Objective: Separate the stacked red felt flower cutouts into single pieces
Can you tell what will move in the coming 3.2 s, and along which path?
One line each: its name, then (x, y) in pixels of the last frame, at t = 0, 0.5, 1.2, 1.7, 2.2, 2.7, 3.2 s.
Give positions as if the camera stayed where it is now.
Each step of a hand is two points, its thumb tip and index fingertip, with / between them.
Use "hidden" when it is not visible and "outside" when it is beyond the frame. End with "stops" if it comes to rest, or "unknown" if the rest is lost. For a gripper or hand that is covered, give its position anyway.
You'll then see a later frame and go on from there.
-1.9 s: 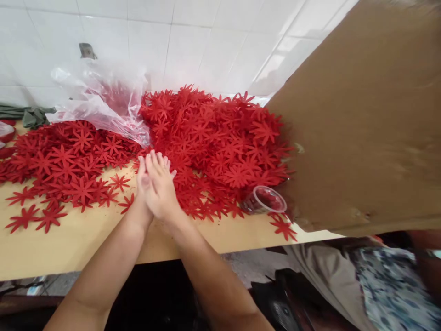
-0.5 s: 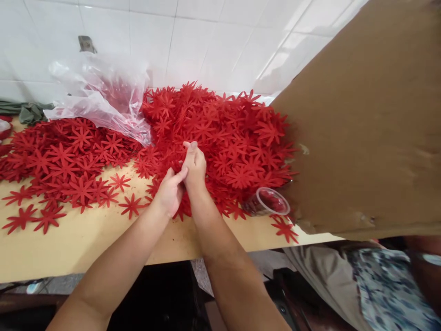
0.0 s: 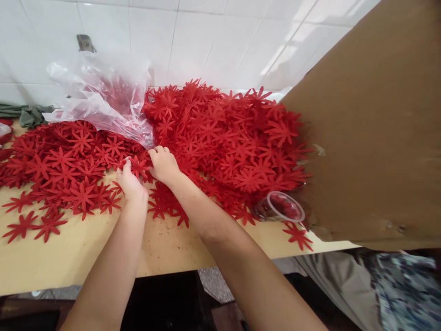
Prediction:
small stack of red felt flower cutouts: (141, 165) (138, 169) (144, 166) (155, 165) (153, 166) (162, 170) (161, 167)
left hand: (129, 160)/(126, 159) (131, 163)/(128, 162) (146, 161)/(144, 160) (161, 164)/(160, 163) (159, 166)/(159, 164) (167, 174)/(168, 170) (169, 170)/(167, 167)
right hand: (150, 167)/(149, 153) (160, 168)/(158, 164) (197, 154)/(192, 152) (175, 218)/(174, 184) (190, 158)/(183, 152) (170, 105)/(169, 98) (165, 99)/(173, 79)

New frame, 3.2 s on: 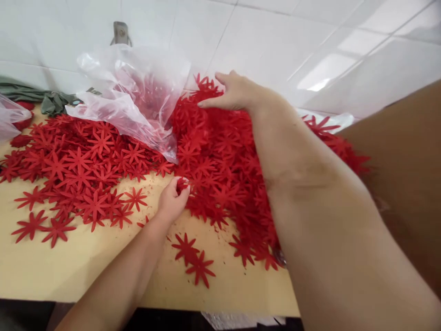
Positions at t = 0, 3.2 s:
small stack of red felt flower cutouts: (182, 185) (193, 204)

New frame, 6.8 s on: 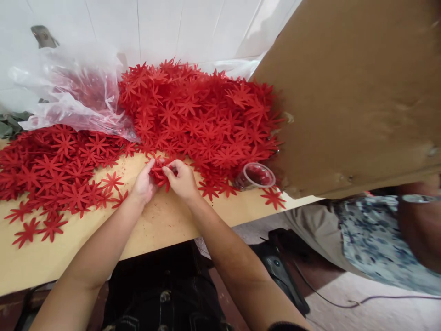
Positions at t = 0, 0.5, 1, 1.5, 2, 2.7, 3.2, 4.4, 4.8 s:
left hand: (156, 159)/(164, 162) (164, 169)/(159, 163) (166, 170)/(160, 165) (160, 169)/(155, 163) (156, 164)/(153, 160) (173, 175)/(167, 166) (172, 174)/(168, 167) stops
right hand: (164, 168)/(167, 172) (214, 156)/(213, 154) (250, 176)/(260, 165) (163, 186)/(165, 180) (155, 177)/(159, 176) (169, 168)/(175, 178) (170, 168)/(172, 165) (182, 163)/(181, 168) (181, 162)/(186, 176)

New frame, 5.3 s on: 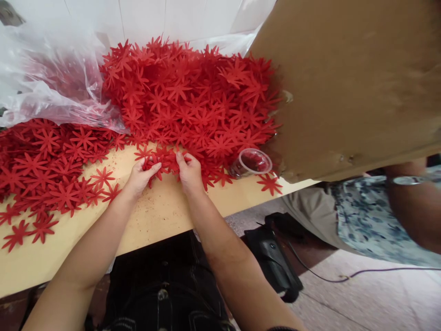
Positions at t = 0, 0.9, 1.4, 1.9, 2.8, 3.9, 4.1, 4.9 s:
small stack of red felt flower cutouts: (155, 165) (153, 165) (160, 162) (159, 163) (161, 164) (163, 165) (167, 168) (169, 172)
left hand: (164, 164)/(156, 161) (162, 162)/(155, 160) (163, 162)/(158, 162) (166, 165)/(161, 162) (168, 166)/(163, 164) (170, 164)/(165, 164) (178, 176)/(169, 163) (163, 181)/(169, 176)
right hand: (176, 150)/(176, 160) (168, 155)/(171, 145) (167, 156)/(167, 157) (167, 155)/(171, 157) (170, 154)/(167, 158) (169, 154)/(169, 161) (176, 151)/(176, 156) (177, 152)/(178, 151)

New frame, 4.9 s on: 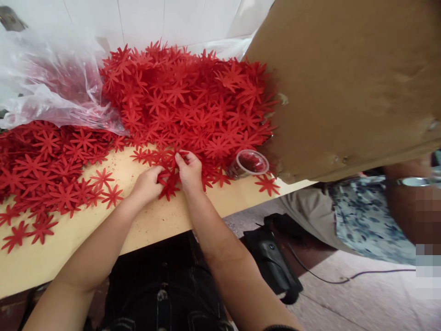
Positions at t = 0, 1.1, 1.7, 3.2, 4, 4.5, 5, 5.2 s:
small stack of red felt flower cutouts: (167, 173) (159, 164) (158, 165) (151, 162) stops
left hand: (162, 182)/(168, 177) (166, 166)/(159, 162) (163, 166)/(159, 162) (151, 158)/(149, 158) (150, 160)/(147, 157) (152, 159)/(148, 157) (156, 164)/(154, 160) (157, 165)/(154, 159)
right hand: (175, 154)/(177, 153) (166, 155)/(169, 159) (160, 162)/(163, 158) (155, 167)/(161, 159) (163, 163)/(165, 157) (163, 159)/(164, 156) (153, 160)/(152, 154) (154, 160)/(152, 158)

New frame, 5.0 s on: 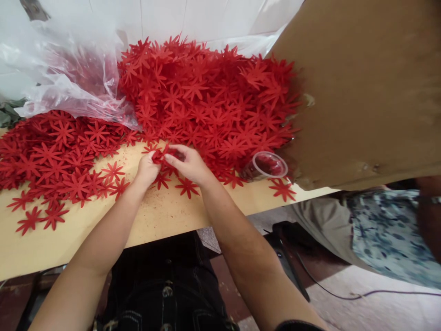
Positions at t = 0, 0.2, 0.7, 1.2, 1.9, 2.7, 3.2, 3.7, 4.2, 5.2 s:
left hand: (168, 160)/(166, 156) (169, 161)/(166, 154) (167, 159)/(164, 156) (168, 157)/(164, 156) (170, 159)/(164, 157) (160, 155)/(157, 153) (166, 155)/(161, 155) (157, 149)/(151, 152) (156, 151)/(154, 143) (174, 156)/(169, 157)
right hand: (166, 155)/(165, 149) (167, 155)/(164, 154) (164, 154)/(163, 154) (166, 157)/(166, 153) (172, 148)/(176, 159) (160, 160)/(161, 151) (175, 149)/(175, 153) (168, 156)/(169, 154) (174, 154)/(178, 150) (174, 146)/(175, 154)

